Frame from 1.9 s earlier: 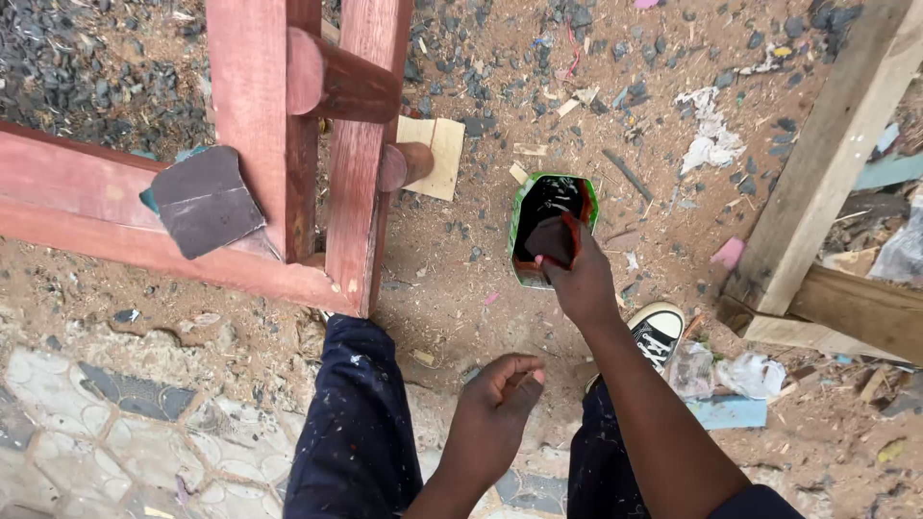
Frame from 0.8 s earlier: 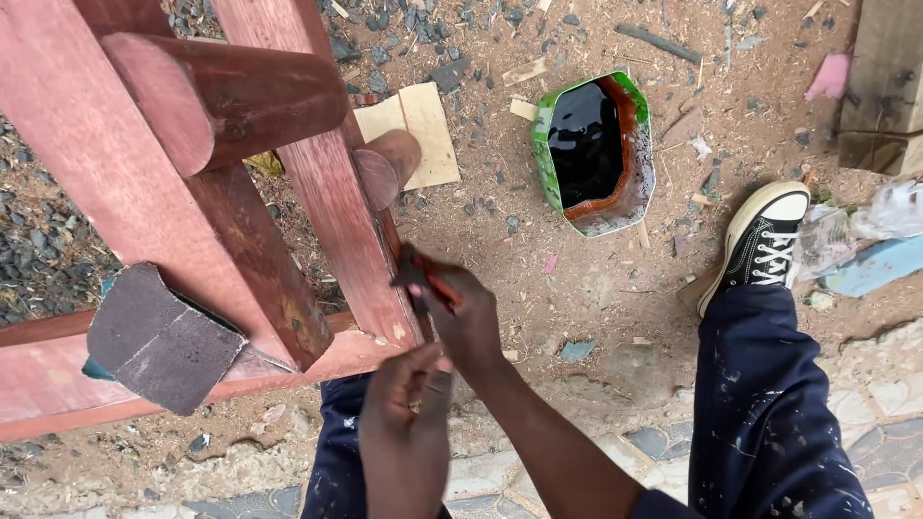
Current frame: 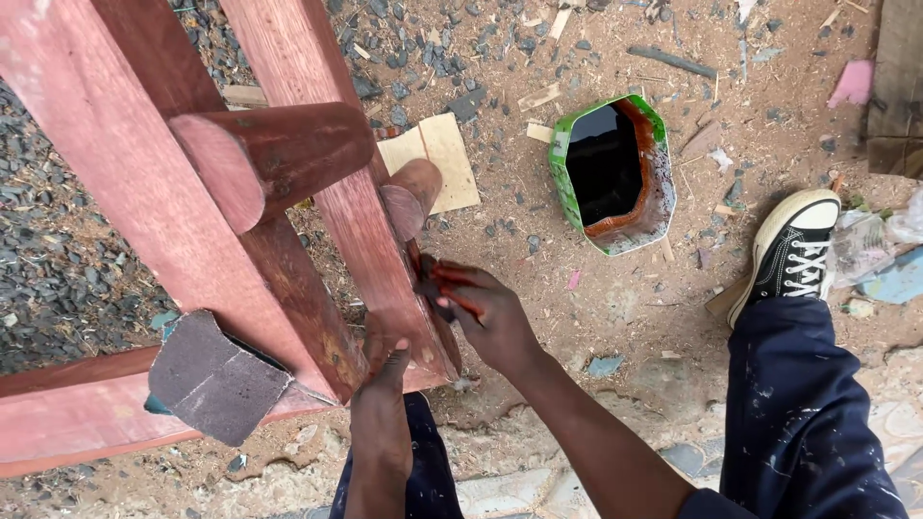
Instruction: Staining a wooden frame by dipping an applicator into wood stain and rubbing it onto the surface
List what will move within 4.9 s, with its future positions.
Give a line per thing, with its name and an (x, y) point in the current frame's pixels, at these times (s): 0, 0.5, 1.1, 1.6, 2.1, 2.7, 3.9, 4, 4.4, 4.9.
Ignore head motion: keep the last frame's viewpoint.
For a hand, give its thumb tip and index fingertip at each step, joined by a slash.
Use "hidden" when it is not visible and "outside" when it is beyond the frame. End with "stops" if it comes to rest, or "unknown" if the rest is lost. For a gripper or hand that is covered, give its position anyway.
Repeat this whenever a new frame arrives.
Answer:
dark stain-soaked sponge: (431, 284) (421, 266) (430, 280) (421, 254) (468, 367) (454, 341) (441, 364) (416, 352) (434, 367) (439, 192)
left hand: (399, 341)/(367, 313) (396, 339)/(374, 309) (403, 336)/(383, 308) (407, 330)/(377, 313) (395, 329)/(374, 310) (395, 322)/(377, 306) (368, 389)/(368, 363) (388, 423)/(364, 399) (345, 406)/(339, 393) (376, 370)/(364, 350)
right hand: (444, 300)/(431, 285) (422, 285)/(428, 257) (434, 305)/(440, 281) (425, 259)/(427, 237) (469, 371)/(470, 359) (453, 342)/(453, 331) (452, 392)/(437, 389) (426, 385)/(427, 381) (447, 397)/(437, 388) (448, 217)/(454, 188)

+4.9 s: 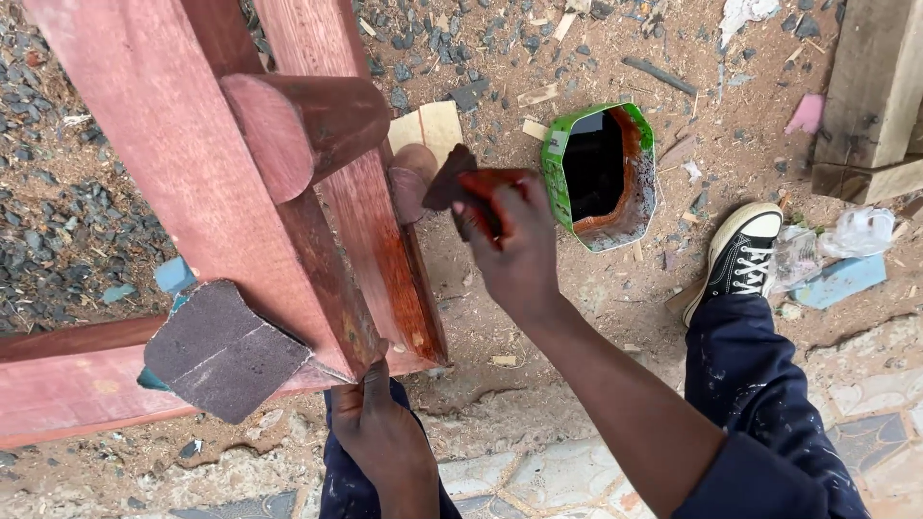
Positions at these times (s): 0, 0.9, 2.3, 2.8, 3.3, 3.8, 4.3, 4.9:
dark stain-soaked sponge: (456, 182) (459, 320) (589, 158) (614, 194) (605, 184) (600, 187) (612, 179) (626, 189)
left hand: (381, 353)/(368, 333) (397, 325)/(394, 302) (540, 336)/(548, 327) (554, 326)/(566, 319) (618, 353)/(621, 323) (614, 348)/(617, 323) (602, 343)/(607, 324) (576, 326)/(577, 311)
right hand: (463, 207)/(470, 179) (457, 328)/(461, 315) (579, 181)/(607, 133) (624, 158)/(604, 162) (613, 145)/(622, 178) (606, 175)/(607, 184) (613, 170)/(620, 189) (595, 182)/(624, 166)

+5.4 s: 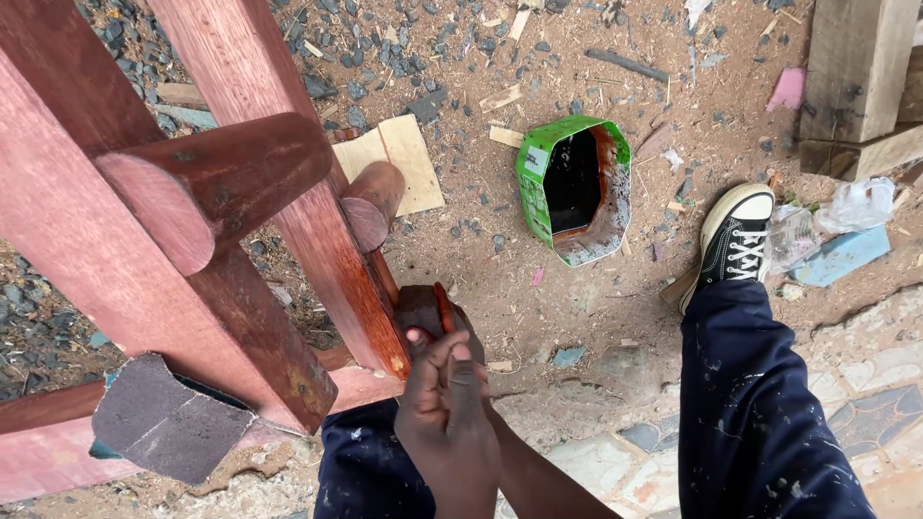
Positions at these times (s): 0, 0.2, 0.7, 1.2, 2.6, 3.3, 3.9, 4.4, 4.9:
dark stain-soaked sponge: (420, 310) (392, 269) (421, 298) (450, 365) (400, 265) (378, 183) (377, 185) (413, 207) (419, 186)
left hand: (462, 355)/(466, 338) (460, 370)/(458, 347) (393, 372)/(407, 364) (371, 383)/(378, 366) (409, 355)/(426, 342) (447, 361)/(459, 355) (448, 354)/(459, 346) (425, 342)/(434, 335) (431, 340)/(439, 331)
right hand: (440, 320)/(441, 327) (386, 285)/(388, 273) (427, 314)/(425, 292) (446, 368)/(450, 348) (398, 276)/(403, 261) (392, 179)/(367, 171) (407, 189)/(378, 169) (414, 218)/(418, 200) (425, 206)/(421, 188)

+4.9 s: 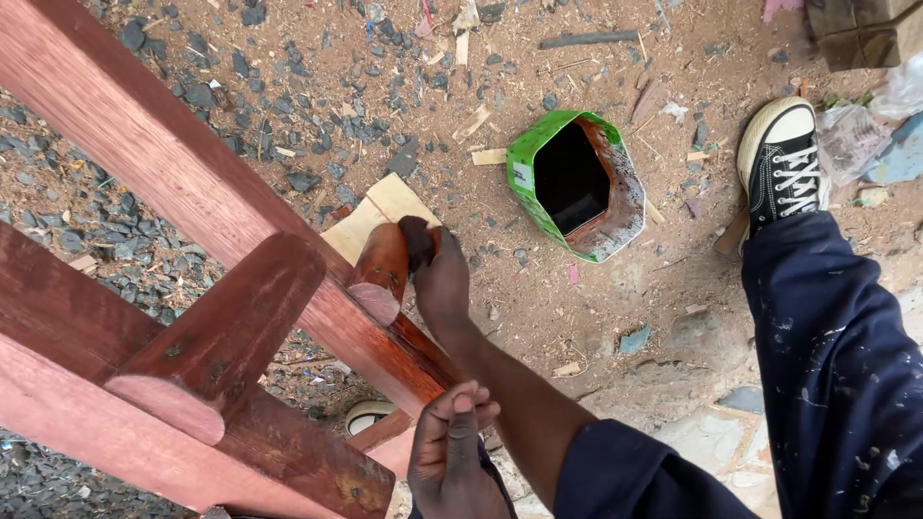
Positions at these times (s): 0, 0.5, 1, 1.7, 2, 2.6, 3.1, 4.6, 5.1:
dark stain-soaked sponge: (417, 241) (412, 285) (406, 276) (346, 299) (389, 352) (441, 274) (419, 296) (415, 263) (414, 267)
left hand: (463, 403)/(470, 389) (465, 387)/(477, 374) (471, 408)/(480, 391) (475, 448)/(489, 430) (475, 467)/(493, 448) (467, 457)/(481, 441) (475, 441)/(489, 427) (501, 414)/(509, 398) (502, 406)/(510, 388)
right hand: (428, 258)/(420, 241) (401, 307)/(400, 284) (429, 285)/(412, 261) (382, 313)/(335, 299) (421, 357)/(382, 352) (437, 272)/(439, 259) (426, 288)/(419, 298) (431, 282)/(422, 271) (436, 280)/(419, 266)

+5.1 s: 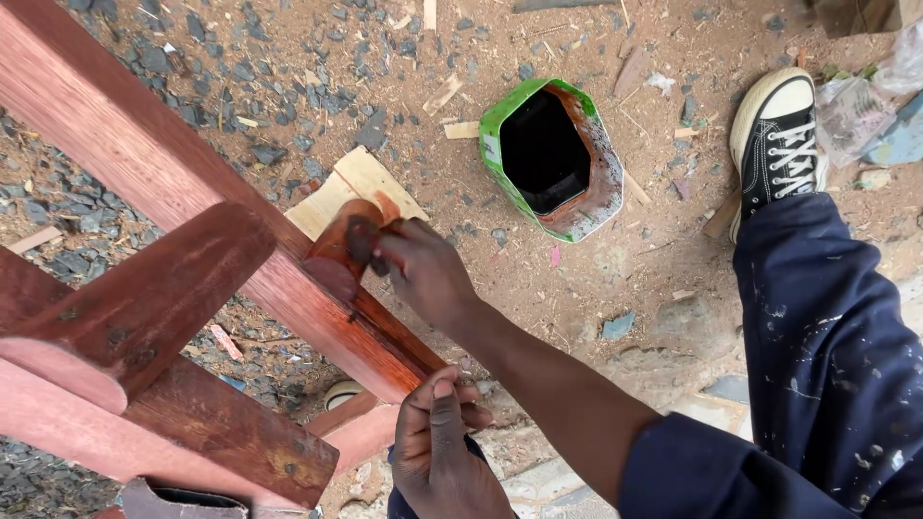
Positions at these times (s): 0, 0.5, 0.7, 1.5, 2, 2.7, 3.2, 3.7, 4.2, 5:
dark stain-soaked sponge: (363, 241) (385, 258) (373, 269) (358, 215) (332, 219) (536, 156) (556, 162) (543, 14) outside outside
green plastic stain container: (551, 159) (551, 159) (551, 159) (551, 159) (551, 159) (551, 159) (556, 159) (534, 5) outside outside
left hand: (437, 385)/(450, 367) (426, 383)/(437, 367) (441, 384)/(451, 369) (418, 392)/(431, 370) (449, 386)/(465, 369) (524, 371)/(537, 355) (547, 381)/(560, 365) outside (720, 452)/(740, 372) outside
right hand: (387, 255)/(368, 240) (399, 257)/(394, 258) (368, 271)/(360, 264) (371, 223)/(359, 206) (339, 215)/(309, 220) (548, 179)/(564, 146) (626, 184)/(624, 200) outside outside outside

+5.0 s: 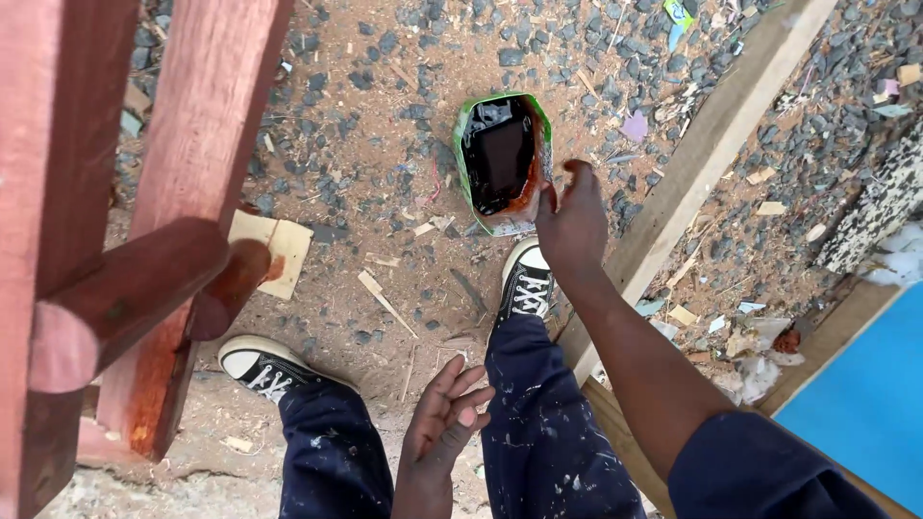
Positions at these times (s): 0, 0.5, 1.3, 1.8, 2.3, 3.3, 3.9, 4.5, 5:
dark stain-soaked sponge: (505, 153) (491, 149) (509, 185) (512, 171) (512, 164) (504, 168) (491, 178) (315, 236) hidden
left hand: (463, 406)/(458, 357) (455, 358)/(462, 331) (479, 348)/(487, 326) (484, 343)/(495, 329) (491, 341)/(502, 329) (485, 351)/(497, 338) (462, 360)/(477, 344) (350, 375)/(357, 359) (300, 381)/(301, 369)
right hand: (544, 185)/(562, 167) (482, 182)/(496, 159) (498, 170)/(507, 141) (514, 144)/(505, 148) (515, 156)/(526, 167) (486, 171)/(497, 162) (474, 198)/(511, 136) (313, 253)/(317, 214) (211, 231)/(206, 234)

